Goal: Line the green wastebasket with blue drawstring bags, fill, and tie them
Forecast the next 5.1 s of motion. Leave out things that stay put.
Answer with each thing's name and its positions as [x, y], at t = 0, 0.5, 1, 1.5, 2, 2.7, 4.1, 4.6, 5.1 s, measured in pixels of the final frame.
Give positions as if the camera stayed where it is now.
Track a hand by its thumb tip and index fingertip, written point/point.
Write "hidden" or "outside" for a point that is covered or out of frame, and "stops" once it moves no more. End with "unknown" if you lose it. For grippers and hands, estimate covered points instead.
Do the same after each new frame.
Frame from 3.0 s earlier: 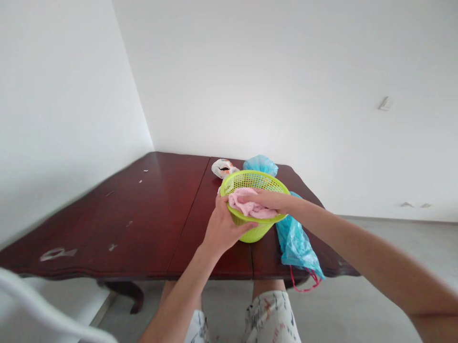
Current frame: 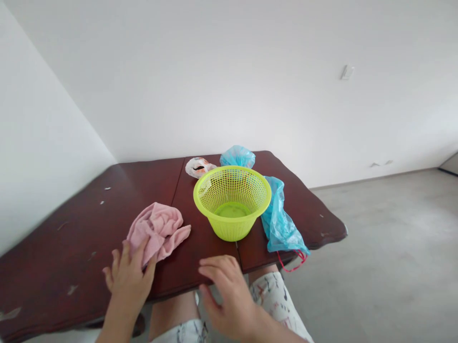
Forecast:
pink cloth: [156, 232] [141, 255] stops
blue bag with red drawstring: [281, 221] [279, 217] [273, 267] [279, 312] [271, 95] [244, 141] [240, 183] [235, 190] [241, 195]
left hand: [153, 252]/[146, 239] [167, 262]/[170, 252] [261, 256]/[262, 260] [223, 306]/[211, 290] unknown
right hand: [207, 288]/[198, 269] [303, 236]/[299, 238] [284, 255]/[283, 267] [327, 276]/[340, 271] unknown

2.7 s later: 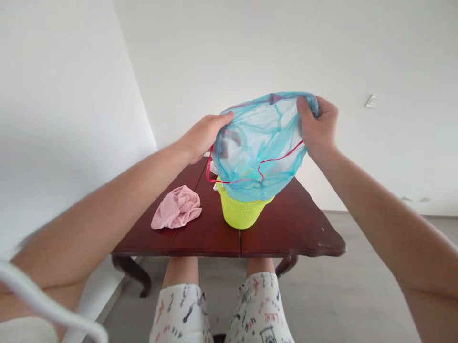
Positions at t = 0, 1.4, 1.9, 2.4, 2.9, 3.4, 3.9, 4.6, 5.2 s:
blue bag with red drawstring: [259, 148] [251, 181] [246, 185] [249, 190] [250, 189] [247, 189] [243, 187] [249, 185] [247, 185]
left hand: [232, 115]/[236, 132] [241, 142]/[238, 151] [233, 155]/[229, 151] [240, 182]/[231, 190] [240, 174]/[234, 168] [231, 167]/[226, 170] [223, 169]/[216, 173] [237, 193]/[242, 170] [230, 187]/[229, 175]
right hand: [296, 99]/[302, 119] [253, 191]/[252, 184] unknown

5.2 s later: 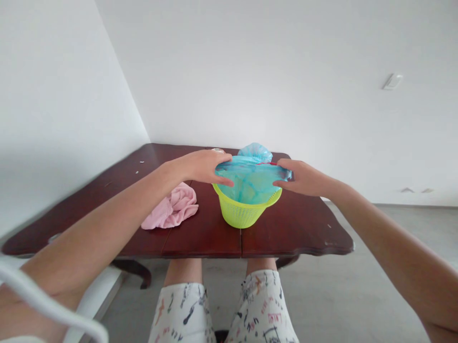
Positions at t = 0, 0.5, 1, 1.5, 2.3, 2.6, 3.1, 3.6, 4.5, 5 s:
left hand: [229, 184]/[228, 170] [225, 204]/[221, 200] [215, 203]/[215, 197] [225, 178]/[219, 170] [217, 140]/[210, 144] [225, 157]/[219, 155] [218, 152]/[213, 149] [215, 163]/[216, 160] [230, 164]/[228, 164] [220, 186]/[221, 177]
right hand: [273, 183]/[277, 178] [278, 199]/[281, 187] [271, 217]/[280, 219] [264, 199]/[261, 189] [293, 168]/[308, 178] [278, 168]/[287, 178] [281, 172]/[287, 166] [288, 178]/[283, 175] [267, 176]/[273, 178] [279, 184]/[276, 182]

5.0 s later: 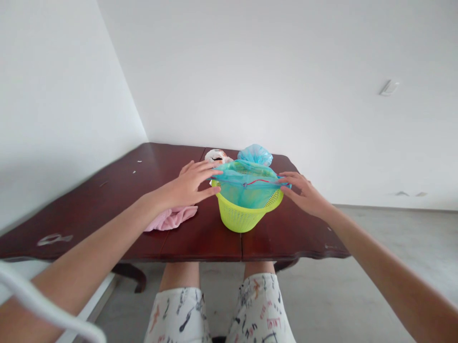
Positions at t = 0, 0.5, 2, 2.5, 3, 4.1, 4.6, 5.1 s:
left hand: [221, 188]/[222, 179] [229, 210]/[225, 201] [240, 201]/[227, 198] [240, 199]/[238, 197] [244, 185]/[243, 186] [222, 190]/[226, 167] [216, 210]/[199, 180] [179, 206]/[176, 193]
right hand: [281, 187]/[277, 185] [280, 195]/[282, 197] unknown

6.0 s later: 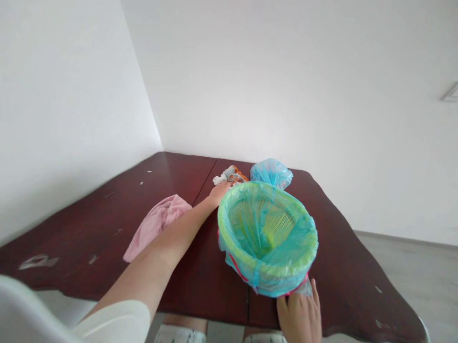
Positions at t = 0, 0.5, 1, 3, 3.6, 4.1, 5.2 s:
blue bag with red drawstring: [268, 236] [268, 236] [268, 236] [268, 236] [268, 236] [268, 236] [260, 218]
white and orange plastic bag: [199, 184] [182, 189] outside outside [259, 237] stops
right hand: [280, 286]/[285, 263] [296, 288]/[303, 270] outside [261, 281]/[193, 306] outside/[253, 338] [303, 293]/[306, 278] [295, 251]/[304, 262]

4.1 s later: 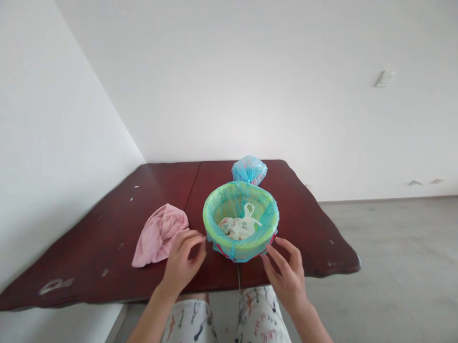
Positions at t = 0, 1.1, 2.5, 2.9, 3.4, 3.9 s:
blue bag with red drawstring: [240, 221] [236, 210] [236, 203] [234, 204] [235, 197] [233, 203]
white and orange plastic bag: [240, 226] [240, 226] [235, 218] [235, 223] [231, 217] [233, 218]
left hand: [201, 240]/[204, 238] [209, 230]/[214, 226] [192, 186]/[196, 186] [185, 176]/[193, 174] [204, 170]/[203, 168] [162, 198]/[176, 190]
right hand: [269, 254]/[266, 244] [258, 228]/[266, 234] [278, 183]/[279, 180] [277, 178]/[275, 173] [260, 176]/[263, 172] [288, 192]/[289, 187]

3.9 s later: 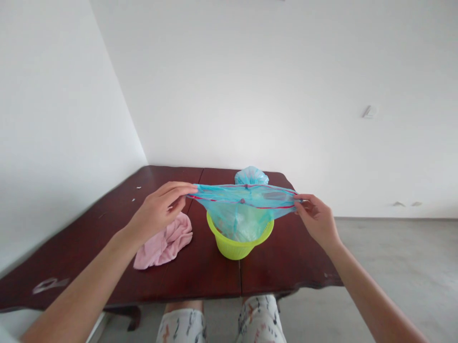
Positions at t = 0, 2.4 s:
blue bag with red drawstring: [243, 210] [251, 224]
left hand: [185, 200]/[196, 193] [177, 209]/[181, 196]
right hand: [294, 202]/[294, 199] [330, 226]/[331, 233]

